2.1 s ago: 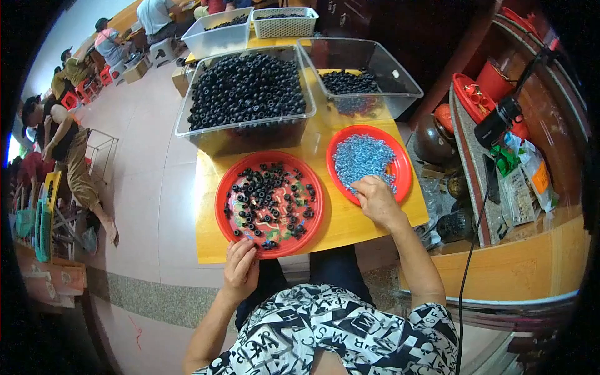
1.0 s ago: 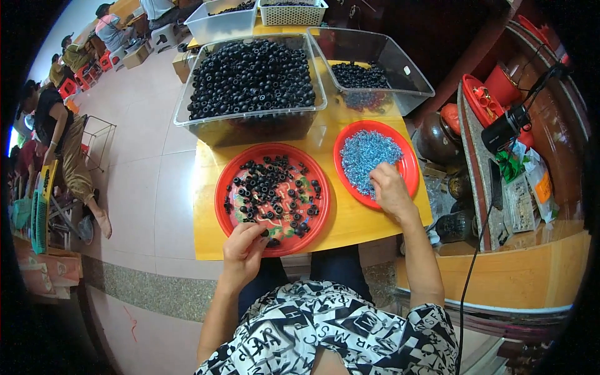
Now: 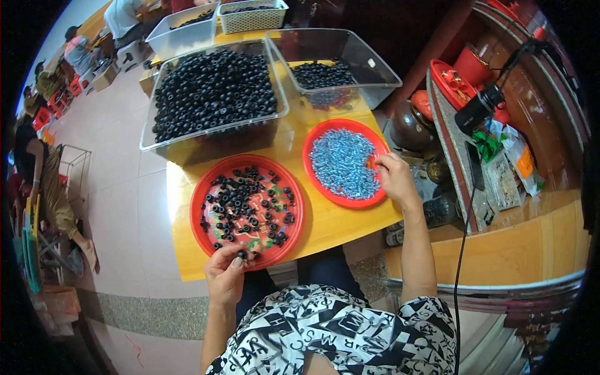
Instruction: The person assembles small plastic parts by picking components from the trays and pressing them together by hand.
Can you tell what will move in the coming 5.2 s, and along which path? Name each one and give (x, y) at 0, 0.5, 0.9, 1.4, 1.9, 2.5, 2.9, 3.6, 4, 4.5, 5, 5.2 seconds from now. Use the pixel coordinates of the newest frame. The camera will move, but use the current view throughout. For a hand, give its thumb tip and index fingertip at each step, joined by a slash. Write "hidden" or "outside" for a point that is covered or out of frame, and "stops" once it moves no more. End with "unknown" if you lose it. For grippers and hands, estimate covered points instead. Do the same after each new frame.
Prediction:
black plastic ring: (242, 255) (245, 256) (243, 252) (245, 262) (251, 267) (246, 273) (242, 277) (249, 270) (257, 270) stops
left hand: (240, 260)/(240, 248) (242, 259)/(241, 247) (239, 258)/(240, 244) (240, 269)/(242, 255) (248, 273)/(247, 259) (263, 285)/(262, 275) (241, 283)/(240, 272) (244, 275)/(246, 264) (252, 275)/(252, 262) (253, 275)/(253, 262) (260, 275)/(260, 266) (261, 274)/(259, 267)
right hand: (381, 168)/(378, 162) (379, 175)/(375, 168) (384, 167)/(383, 166) (269, 264)/(261, 259) (264, 268)/(257, 263) (265, 280)/(263, 272) (251, 229)/(246, 224) (267, 264)/(260, 259) (267, 271)/(263, 264) (267, 271)/(263, 265) (269, 269)/(268, 267) (268, 268)/(268, 266)

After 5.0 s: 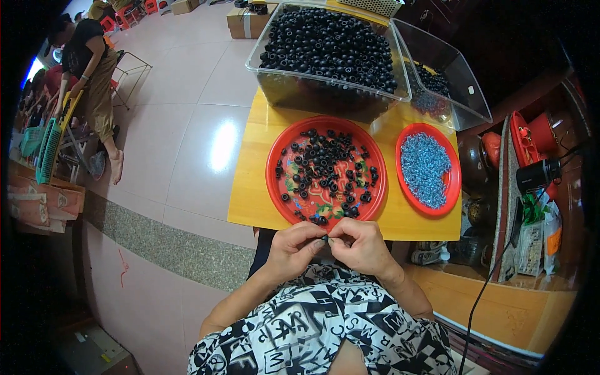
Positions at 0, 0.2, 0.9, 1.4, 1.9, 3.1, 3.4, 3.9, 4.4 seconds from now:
black plastic ring: (324, 238) (325, 238) (331, 243) (333, 246) (335, 249) (330, 243) (318, 238) stops
left hand: (322, 242)/(325, 233) (323, 241)/(324, 233) (328, 245)/(331, 238) (330, 260)/(338, 252) (330, 248)/(339, 242) (326, 245)/(330, 239) (313, 240)/(318, 230) stops
right hand: (333, 238)/(333, 237) (334, 238)/(334, 235) (334, 244)/(329, 238) (336, 262)/(324, 263) (340, 252)/(327, 252) (340, 247)/(341, 244) (338, 237)/(337, 232) (340, 233)/(338, 226) (344, 232)/(339, 228)

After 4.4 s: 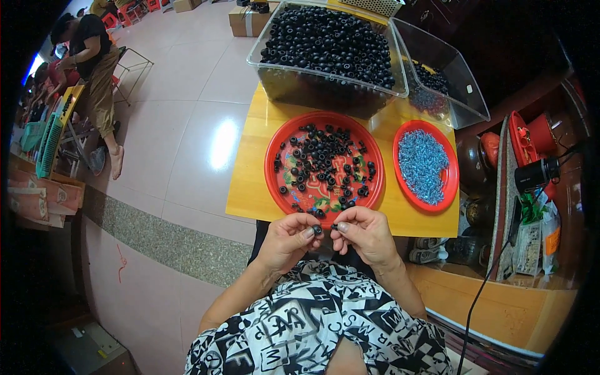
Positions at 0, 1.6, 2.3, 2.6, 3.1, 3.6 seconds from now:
black plastic ring: (317, 230) (321, 231) (320, 236) (323, 242) (390, 166) hidden
left hand: (310, 231)/(316, 222) (317, 234)/(321, 223) (318, 240)/(321, 232) (323, 243)/(325, 237) (305, 231)/(303, 212) (283, 223)/(281, 211)
right hand: (341, 225)/(336, 221) (330, 233)/(326, 226) (328, 236)/(321, 232) (329, 241)/(316, 237) (396, 168)/(389, 161) (456, 145)/(457, 140)

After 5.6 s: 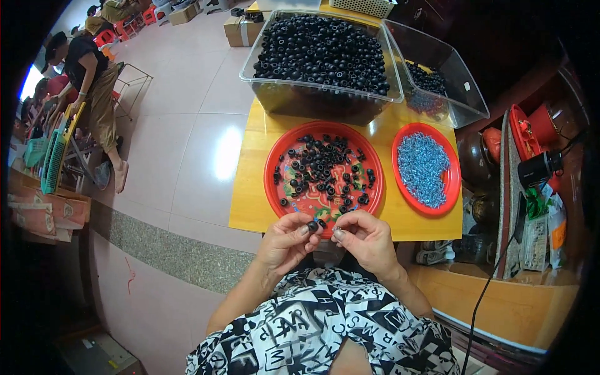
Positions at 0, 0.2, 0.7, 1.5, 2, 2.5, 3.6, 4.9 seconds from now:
black plastic ring: (312, 226) (312, 230) (311, 235) (289, 228) (288, 234) (311, 244) (299, 237) (317, 237)
tiny blue metal spring: (334, 231) (328, 234) (318, 236) (298, 221) (308, 230) hidden hidden hidden
left hand: (302, 229)/(308, 218) (302, 233)/(308, 223) (303, 241)/(307, 228) (279, 227)/(289, 214) (275, 234)/(288, 225) (305, 248)/(310, 237) (294, 239)/(301, 231) (311, 240)/(317, 227)
right hand: (336, 235)/(337, 229) (332, 236)/(331, 228) (323, 238)/(325, 232) (301, 226)/(301, 219) (312, 234)/(312, 227) (322, 247)/(323, 243) (342, 203)/(340, 196) (344, 232)/(339, 223)

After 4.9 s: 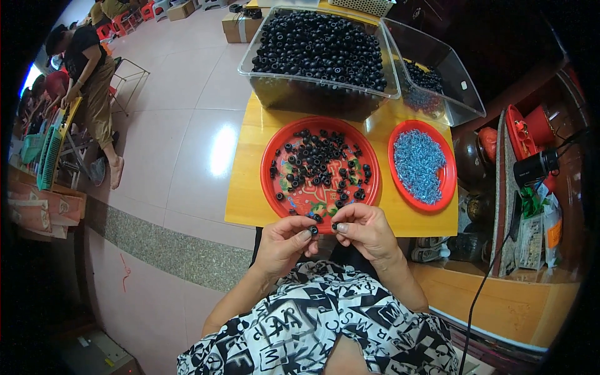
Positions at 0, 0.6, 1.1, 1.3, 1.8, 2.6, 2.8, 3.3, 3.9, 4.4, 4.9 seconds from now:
black plastic ring: (313, 231) (317, 233) (314, 236) (319, 242) hidden hidden hidden hidden hidden hidden hidden
small black plastic cap: (335, 226) (323, 234) (319, 235) hidden hidden hidden hidden hidden hidden hidden hidden
black plastic ring: hidden hidden hidden hidden hidden hidden hidden hidden hidden (307, 202) (304, 219)
left hand: (307, 234)/(313, 222) (312, 237)/(318, 227) (312, 240)/(315, 231) (316, 244)/(320, 236) (316, 245)/(322, 238) (292, 232)/(290, 220) (286, 226)/(285, 212) (288, 190)/(292, 177) (282, 188)/(290, 180) (297, 199)/(307, 194) (294, 220)/(303, 210)
right hand: (340, 227)/(335, 217) (327, 238)/(325, 230) (323, 234)/(323, 230) (324, 244)/(319, 236) (319, 245)/(318, 240) (448, 129)/(452, 124) (441, 179)/(439, 174) (443, 181)/(446, 178) (446, 178)/(446, 173) (435, 176)/(431, 182) (328, 228)/(328, 223)

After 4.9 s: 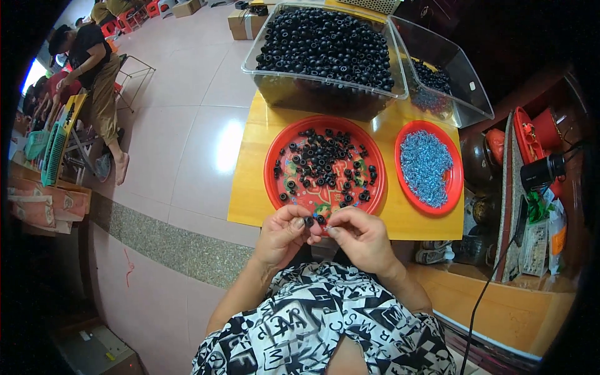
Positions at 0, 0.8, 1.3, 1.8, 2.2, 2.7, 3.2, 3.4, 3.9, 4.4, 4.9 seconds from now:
black plastic ring: (308, 221) (312, 243) (293, 234) (293, 229) (313, 223) (280, 213) (290, 222) (303, 223) (311, 225) stops
small black plastic cap: hidden hidden hidden hidden hidden hidden (319, 211) (323, 221) (322, 222) stops
left hand: (299, 222)/(307, 212) (307, 243)/(314, 235) (285, 236)/(294, 225) (286, 231)/(295, 220) (307, 223)/(313, 216) (273, 215)/(280, 206) (284, 223)/(291, 214) (295, 224)/(304, 215) (303, 225)/(313, 217) stops
right hand: (332, 231)/(333, 225) (319, 246)/(322, 236) (299, 197)/(298, 189) (321, 209)/(316, 202) (330, 215)/(328, 212) (328, 210)/(324, 201) (322, 211)/(321, 209) (329, 219)/(325, 214) (326, 225)/(321, 219) stops

